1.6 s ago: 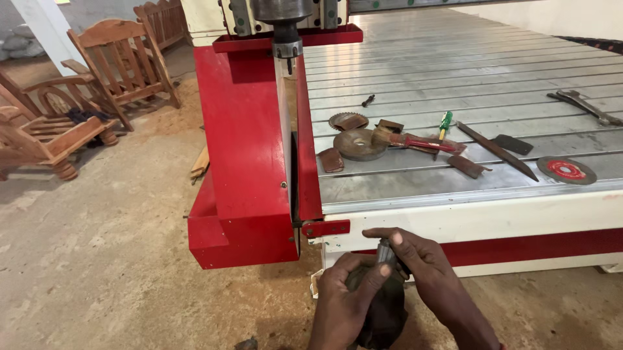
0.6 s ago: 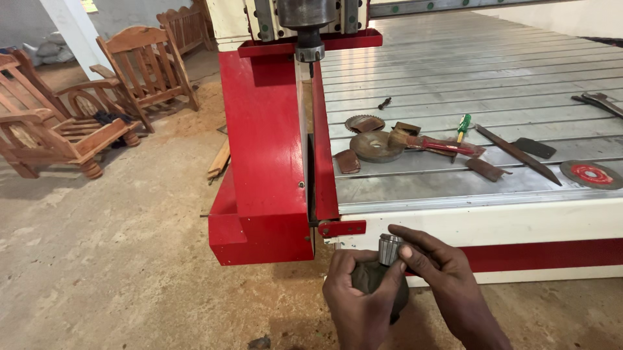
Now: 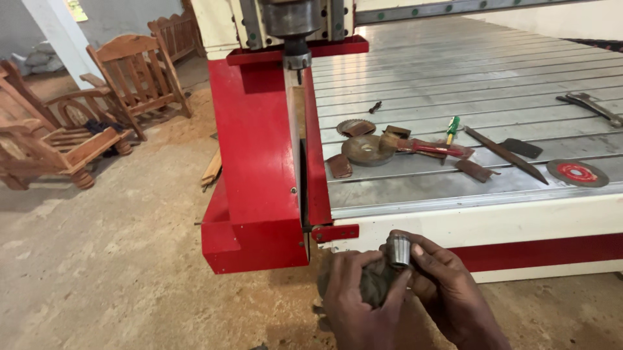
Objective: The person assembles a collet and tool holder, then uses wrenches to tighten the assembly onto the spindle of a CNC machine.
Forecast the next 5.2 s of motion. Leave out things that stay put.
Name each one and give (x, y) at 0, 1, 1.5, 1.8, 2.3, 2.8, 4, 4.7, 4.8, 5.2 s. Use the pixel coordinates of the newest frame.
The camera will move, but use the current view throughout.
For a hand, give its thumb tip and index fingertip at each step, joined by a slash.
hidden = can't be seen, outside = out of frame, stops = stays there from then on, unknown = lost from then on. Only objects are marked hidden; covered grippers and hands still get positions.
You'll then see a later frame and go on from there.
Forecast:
left hand: (405, 276)/(377, 258) (411, 285)/(388, 247) (402, 283)/(383, 243) (401, 282)/(384, 244) (398, 279)/(380, 245) (395, 278)/(380, 248) (396, 282)/(382, 249) (400, 282)/(384, 250) (398, 283)/(382, 251) (396, 284)/(383, 245)
right hand: (416, 247)/(396, 238) (418, 261)/(400, 247) (416, 258)/(400, 246) (418, 258)/(400, 246) (413, 262)/(393, 246) (403, 275)/(392, 241) (408, 277)/(394, 246) stops

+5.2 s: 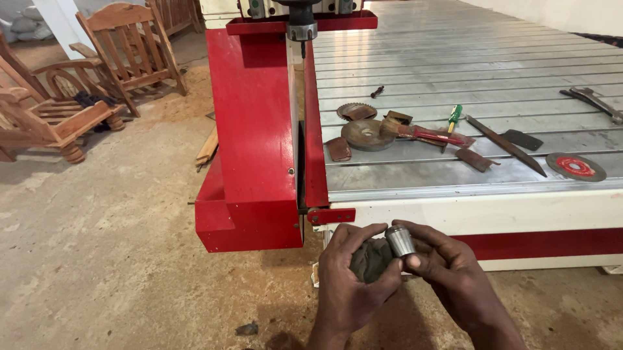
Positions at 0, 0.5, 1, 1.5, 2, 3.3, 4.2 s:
slotted steel collet: (400, 241) (404, 243) (417, 244) (433, 246) (447, 238) (371, 171) (366, 172)
dark olive cloth rag: (371, 261) (373, 261) (342, 273) (327, 129) hidden (321, 162) (321, 162)
reddish-brown sandpaper piece: (475, 159) (475, 159) (475, 159) (475, 159) (475, 159) (476, 164) (386, 156)
left hand: (397, 268)/(385, 228) (401, 268)/(386, 229) (306, 240)/(315, 236) (315, 127)/(313, 109) (347, 148)/(331, 138) (379, 182)/(371, 161) (384, 181)/(373, 166)
right hand: (409, 259)/(397, 228) (416, 261)/(400, 226) (434, 247)/(411, 241) (448, 250)/(428, 240) (459, 242)/(445, 232) (465, 163)/(480, 159) (381, 164)/(379, 163)

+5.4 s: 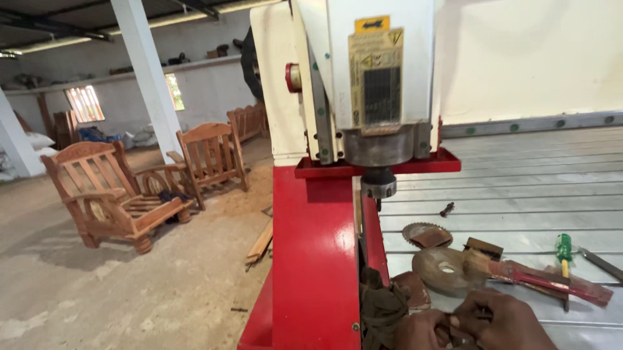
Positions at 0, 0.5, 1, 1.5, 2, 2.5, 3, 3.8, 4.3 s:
reddish-brown sandpaper piece: (467, 317) (468, 318) (468, 319) (469, 320) (468, 330) (467, 328) (464, 317) (487, 313) (485, 313)
left hand: (447, 325)/(450, 330) (451, 325)/(450, 326) (458, 336)/(452, 330) outside/(463, 341) outside/(459, 343) outside/(453, 341) outside/(451, 340) stops
right hand: (461, 323)/(471, 319) (462, 330)/(475, 325) (454, 331)/(466, 326) (464, 331)/(479, 332) (463, 337)/(480, 338) (462, 333)/(474, 334) (460, 325)/(474, 328) (485, 303)/(487, 311) (480, 303)/(480, 311)

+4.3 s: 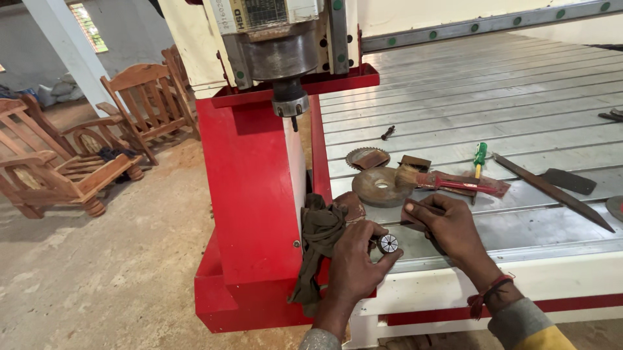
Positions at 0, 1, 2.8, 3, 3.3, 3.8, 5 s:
slotted steel collet: (387, 244) (385, 244) hidden hidden (498, 219) stops
silver open-ended wrench: hidden hidden outside outside (616, 163) (477, 173) (283, 209)
black collet spanner: (611, 117) (611, 117) outside (622, 141) (609, 152) (474, 171) (430, 223)
right hand: (409, 206)/(411, 213) (405, 211)/(408, 211) outside outside (612, 165)/(618, 184) (488, 230)/(495, 213) (407, 220)/(406, 222)

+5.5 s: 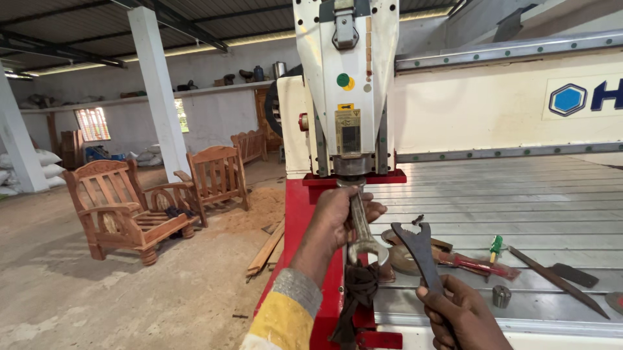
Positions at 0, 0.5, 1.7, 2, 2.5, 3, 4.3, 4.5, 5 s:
silver open-ended wrench: (361, 226) (309, 204) (310, 196) (324, 192) (319, 189) (322, 188) (319, 188) (316, 188) (314, 185)
black collet spanner: (428, 270) (442, 277) (388, 176) (386, 174) (402, 217) (391, 205) (396, 197) stops
left hand: (352, 187)/(366, 194) (333, 176)/(341, 181) (319, 178)/(329, 177) (301, 211)/(312, 194) (308, 200)/(309, 192) (307, 201)/(312, 191) (292, 195)/(290, 202) (296, 194)/(289, 199) (296, 191)/(283, 200)
right hand: (419, 285)/(424, 292) (434, 295)/(435, 293) (362, 176)/(365, 179) (359, 178)/(362, 182) (406, 235)/(409, 225) (395, 220)/(396, 215) (403, 210)/(438, 212) (406, 211)/(442, 215) (427, 210)/(447, 214)

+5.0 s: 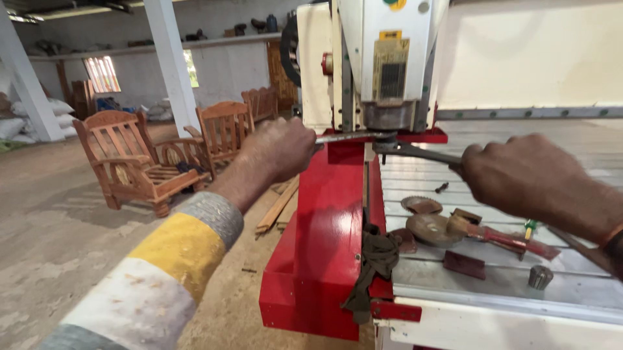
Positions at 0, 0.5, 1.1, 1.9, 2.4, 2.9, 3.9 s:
silver open-ended wrench: (333, 138) (339, 131) (337, 135) (337, 147) (356, 132) (356, 140) (342, 140)
black collet spanner: (430, 156) (434, 149) (424, 152) (426, 163) (429, 155) (443, 162) (438, 168)
left hand: (311, 144)/(295, 154) (312, 137)/(298, 150) (304, 138)/(301, 142) (312, 141)/(306, 144) (340, 131)/(325, 135) (347, 147)/(327, 154) (330, 145)/(319, 146)
right hand: (470, 175)/(496, 180) (460, 171)/(498, 175) (451, 171)/(473, 172) (448, 178)/(478, 188) (438, 164)/(463, 182) (459, 160)/(454, 176) (452, 159)/(443, 180)

